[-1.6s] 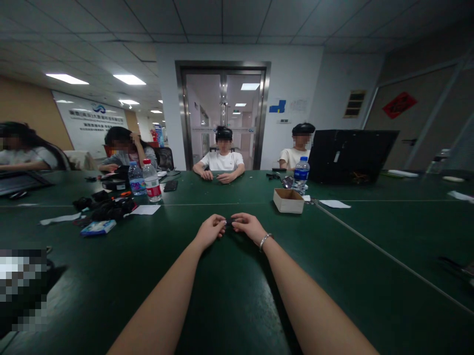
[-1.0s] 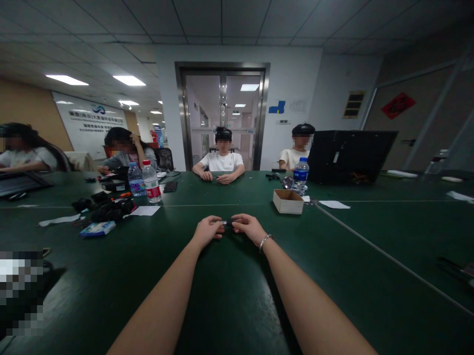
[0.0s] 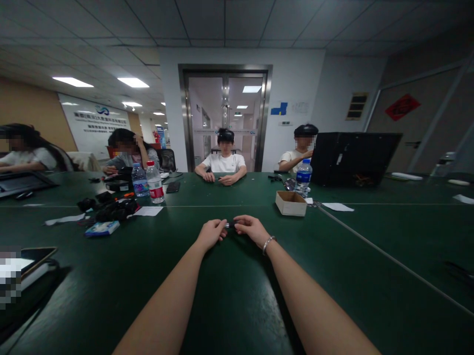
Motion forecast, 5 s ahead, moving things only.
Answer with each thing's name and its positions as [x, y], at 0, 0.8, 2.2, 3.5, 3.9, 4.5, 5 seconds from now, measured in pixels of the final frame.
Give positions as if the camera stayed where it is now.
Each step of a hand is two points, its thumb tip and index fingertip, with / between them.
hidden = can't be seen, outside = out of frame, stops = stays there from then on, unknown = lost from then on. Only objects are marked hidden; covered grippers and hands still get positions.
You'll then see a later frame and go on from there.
left hand: [227, 221]/[227, 228] [230, 225]/[228, 222] [229, 225]/[227, 218] [229, 224]/[228, 228] stops

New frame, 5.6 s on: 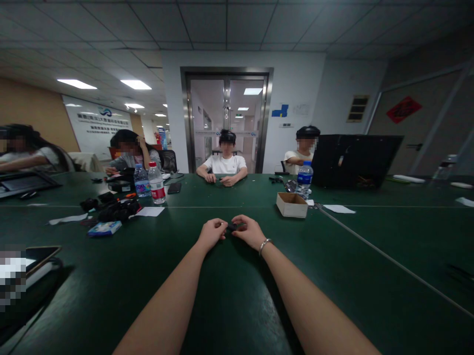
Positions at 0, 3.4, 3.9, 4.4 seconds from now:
left hand: [228, 223]/[228, 225] [237, 232]/[235, 229] [235, 233]/[233, 220] [231, 226]/[232, 223]

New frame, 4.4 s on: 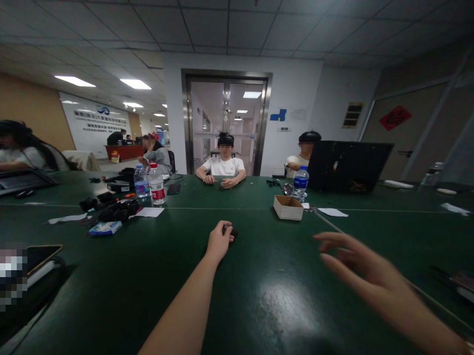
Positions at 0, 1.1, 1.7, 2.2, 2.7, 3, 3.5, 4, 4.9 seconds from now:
small black USB adapter: [231, 233] [234, 228] [232, 227] stops
left hand: [230, 227]/[231, 224] [225, 218]/[224, 222] [230, 222]/[228, 222] [230, 223]/[230, 221] [229, 221]/[228, 221] [227, 220]/[227, 221] [226, 219]/[226, 226] [230, 223]/[227, 216] [224, 218]/[223, 217]

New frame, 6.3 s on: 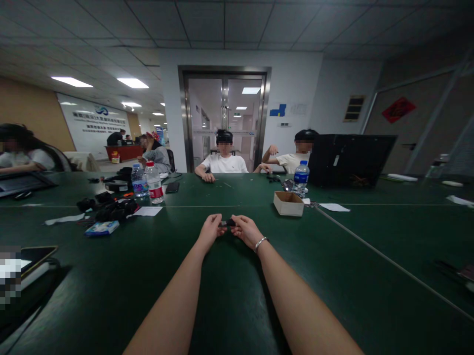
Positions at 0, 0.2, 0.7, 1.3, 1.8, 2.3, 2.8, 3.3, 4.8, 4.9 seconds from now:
right hand: [231, 215]/[234, 220] [231, 215]/[233, 220] [231, 215]/[233, 220] [230, 218]/[232, 220] [231, 220]/[232, 218] [231, 220]/[232, 218] [231, 222]/[231, 219] stops

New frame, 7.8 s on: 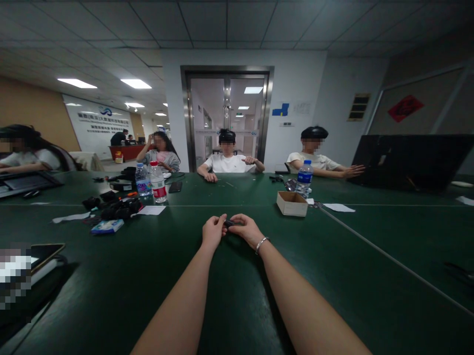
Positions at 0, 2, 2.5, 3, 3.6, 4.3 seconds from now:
small black USB adapter: [233, 223] hidden [325, 264] [250, 229] [236, 226] [236, 225]
small silver USB drive: [225, 223] hidden [320, 259] [247, 226] [238, 224] [226, 222]

